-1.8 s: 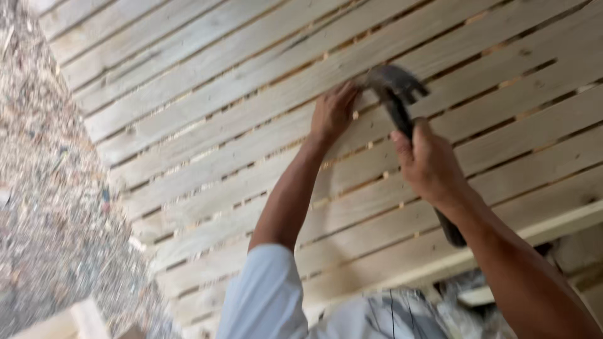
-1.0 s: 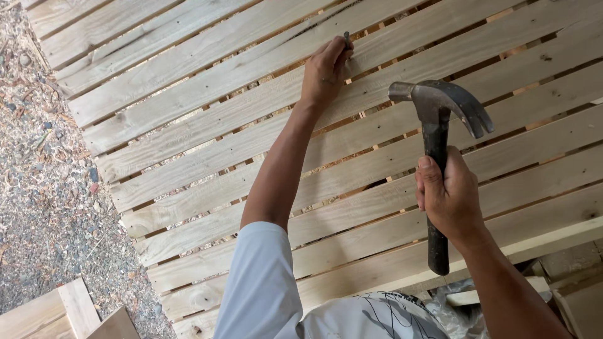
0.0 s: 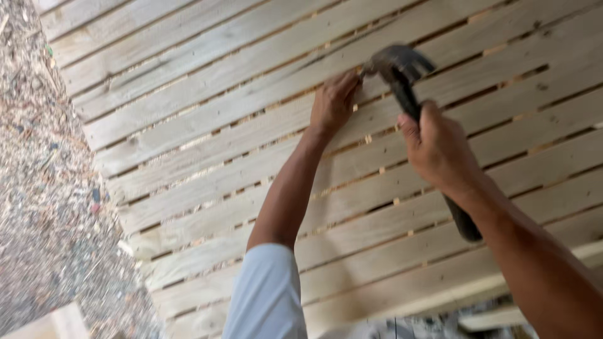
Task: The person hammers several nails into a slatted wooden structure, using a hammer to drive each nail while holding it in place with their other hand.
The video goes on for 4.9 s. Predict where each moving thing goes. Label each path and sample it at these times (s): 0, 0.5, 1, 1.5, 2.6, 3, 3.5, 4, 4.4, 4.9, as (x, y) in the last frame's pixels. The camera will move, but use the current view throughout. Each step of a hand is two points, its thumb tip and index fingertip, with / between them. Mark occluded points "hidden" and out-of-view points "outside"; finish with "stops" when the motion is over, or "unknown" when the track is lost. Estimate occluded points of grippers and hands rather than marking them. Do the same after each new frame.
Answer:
claw hammer with black handle: (415, 115) (440, 124) (420, 106) (457, 5) (417, 72) (405, 44) outside (535, 43) (551, 222) (558, 263)
large steel nail: (361, 76) (320, 26) (336, 19) (339, 24) outside outside outside outside (356, 162) (435, 242)
left hand: (354, 73)/(359, 66) (330, 38)/(328, 37) (339, 28)/(337, 25) (340, 31)/(339, 29) outside outside outside outside (359, 169)/(367, 167) (446, 257)/(444, 254)
right hand: (401, 110)/(420, 116) (431, 128)/(427, 145) (410, 114)/(411, 128) (428, 34)/(433, 44) (408, 78)/(407, 95) (394, 52)/(399, 69) outside (542, 20)/(522, 31) (528, 215)/(533, 227) (538, 254)/(535, 263)

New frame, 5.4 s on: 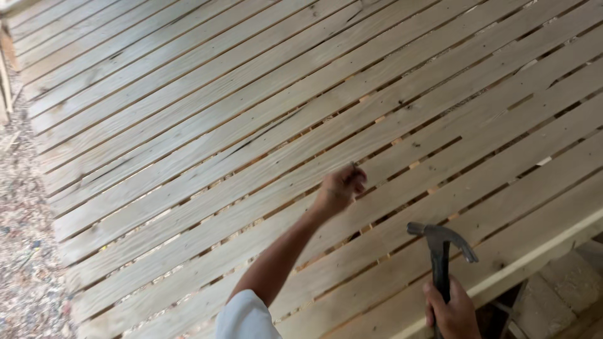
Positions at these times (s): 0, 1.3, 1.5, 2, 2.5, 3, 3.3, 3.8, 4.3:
claw hammer with black handle: (441, 282) (421, 101) (411, 61) (396, 21) (406, 47) (483, 141) (473, 141) (448, 119) (457, 50)
large steel nail: (354, 169) (350, 38) (351, 40) (353, 43) (354, 40) (357, 66) (367, 63) stops
left hand: (358, 176)/(361, 175) (351, 47)/(351, 46) (352, 47)/(351, 46) (353, 50)/(351, 49) (350, 50)/(350, 49) (362, 67)/(363, 66) (367, 67)/(367, 67) stops
right hand: (428, 279)/(429, 286) (411, 108)/(413, 114) (403, 68)/(406, 77) (389, 26)/(396, 35) (397, 56)/(401, 65) (474, 137)/(468, 147) (464, 140)/(459, 150) (440, 119)/(436, 128) (434, 60)/(436, 63)

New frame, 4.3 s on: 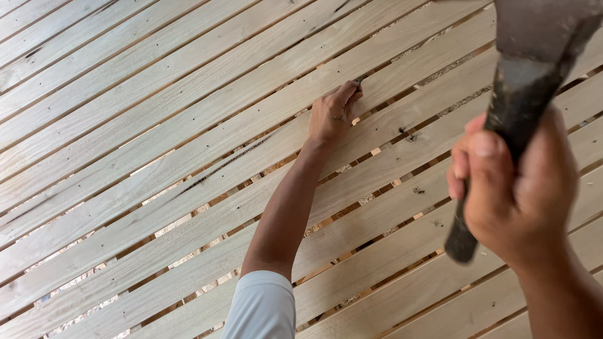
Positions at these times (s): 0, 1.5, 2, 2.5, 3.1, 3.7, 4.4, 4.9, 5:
claw hammer with black handle: (511, 127) (474, 291) (473, 289) (538, 218) (494, 252) outside outside (577, 270) (477, 234)
large steel nail: (358, 85) (375, 116) (382, 115) (388, 120) (371, 109) (409, 147) (412, 154) (416, 160) hidden
left hand: (359, 93)/(359, 91) (378, 123)/(379, 124) (386, 124)/(384, 122) (387, 127)/(388, 122) (369, 117)/(373, 112) (408, 155)/(410, 154) (409, 161)/(412, 156) stops
right hand: (464, 140)/(466, 137) (464, 285)/(457, 296) (465, 282)/(456, 296) (522, 231)/(513, 233) (482, 251)/(473, 261) outside (579, 281)/(577, 274) (534, 262)/(539, 250) (470, 236)/(487, 239)

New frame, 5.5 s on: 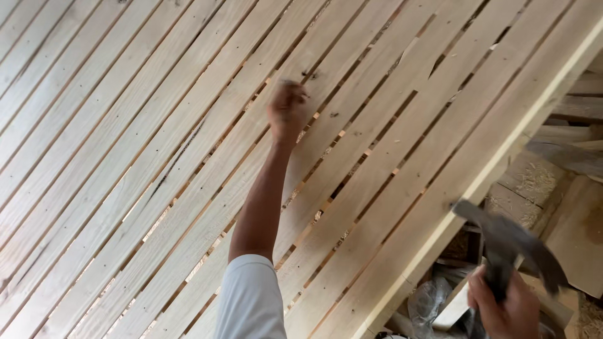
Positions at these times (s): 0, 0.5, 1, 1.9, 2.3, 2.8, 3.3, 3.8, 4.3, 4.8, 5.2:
claw hammer with black handle: (497, 275) outside outside (462, 274) (466, 235) (416, 177) (441, 159) (530, 286) (527, 252) (472, 206) (460, 223)
large steel nail: hidden hidden hidden (360, 123) (361, 124) (366, 130) (380, 140) (393, 149) (396, 147) (400, 155) (409, 161)
left hand: (294, 86)/(296, 87) (272, 299)/(274, 309) outside (363, 130)/(364, 131) (366, 130)/(365, 128) (366, 131)/(366, 127) (363, 121)/(366, 119) (395, 146)/(399, 143) (398, 152)/(400, 151) (398, 158)/(401, 155) (398, 161)/(401, 160)
right hand: (476, 278)/(480, 280) outside outside (444, 282)/(447, 280) (452, 239)/(449, 243) (406, 172)/(419, 175) (436, 176)/(445, 175) (517, 286)/(509, 276) (514, 260)/(507, 250) (457, 213)/(467, 211) (450, 224)/(460, 224)

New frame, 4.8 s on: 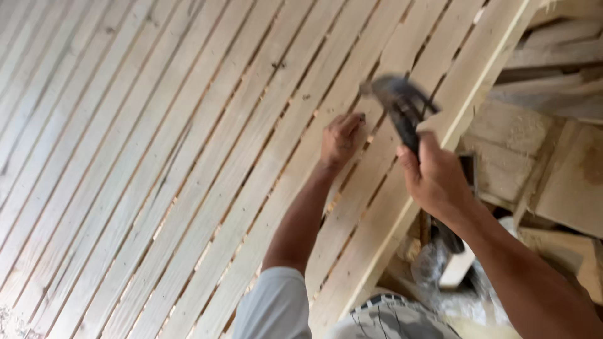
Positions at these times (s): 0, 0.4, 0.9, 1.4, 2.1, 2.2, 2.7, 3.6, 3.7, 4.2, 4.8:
claw hammer with black handle: (413, 143) (414, 165) (511, 236) (493, 227) (511, 199) (457, 171) (450, 167) (543, 269) (548, 307) outside outside
large steel nail: (362, 119) (371, 122) (382, 127) (394, 132) (397, 131) (397, 132) (396, 132) (395, 133) (400, 133) (400, 133) hidden
left hand: (358, 121)/(360, 117) (358, 124)/(360, 121) (363, 124)/(370, 122) (397, 136)/(397, 132) (398, 134)/(399, 130) (397, 137)/(397, 133) (391, 136)/(398, 129) (406, 139)/(401, 122) (411, 155)/(391, 115) (408, 163)/(381, 129) (416, 145)/(419, 136)
right hand: (400, 152)/(411, 149) (405, 167)/(416, 166) (493, 236)/(491, 239) (477, 235)/(478, 235) (481, 200)/(483, 196) (448, 182)/(460, 185) (438, 176)/(450, 178) (525, 270)/(523, 267) (524, 305)/(531, 295) outside outside

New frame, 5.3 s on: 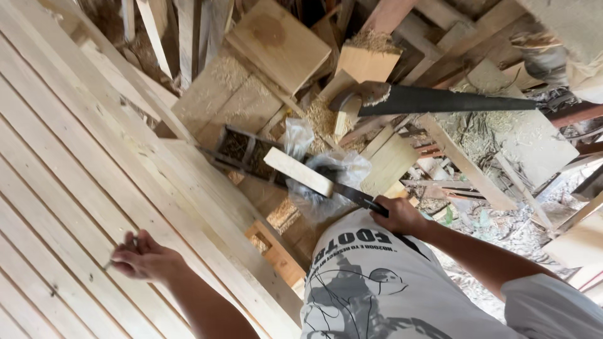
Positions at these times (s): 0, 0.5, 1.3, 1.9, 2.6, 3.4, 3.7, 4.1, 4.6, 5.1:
claw hammer with black handle: (369, 203) (360, 202) (260, 225) (204, 234) (127, 234) (171, 225) (196, 189) (205, 148) (108, 121) (31, 88)
large steel nail: hidden hidden (123, 241) (142, 218) (147, 215) (149, 211) (137, 217) (58, 146) (51, 103) (58, 101)
left hand: (119, 247)/(127, 241) (162, 251)/(155, 245) (129, 237)/(127, 235) (143, 221)/(141, 222) (147, 221)/(144, 218) (149, 216)/(146, 211) (140, 220)/(139, 218) (65, 146)/(63, 144) (55, 109)/(53, 110) (61, 110)/(57, 107)
right hand: (374, 216)/(378, 211) (363, 217)/(370, 208) (258, 241)/(267, 236) (201, 249)/(214, 237) (119, 253)/(138, 238) (163, 232)/(176, 220) (195, 201)/(206, 203) (201, 158)/(206, 155) (102, 133)/(121, 127) (31, 103)/(46, 95)

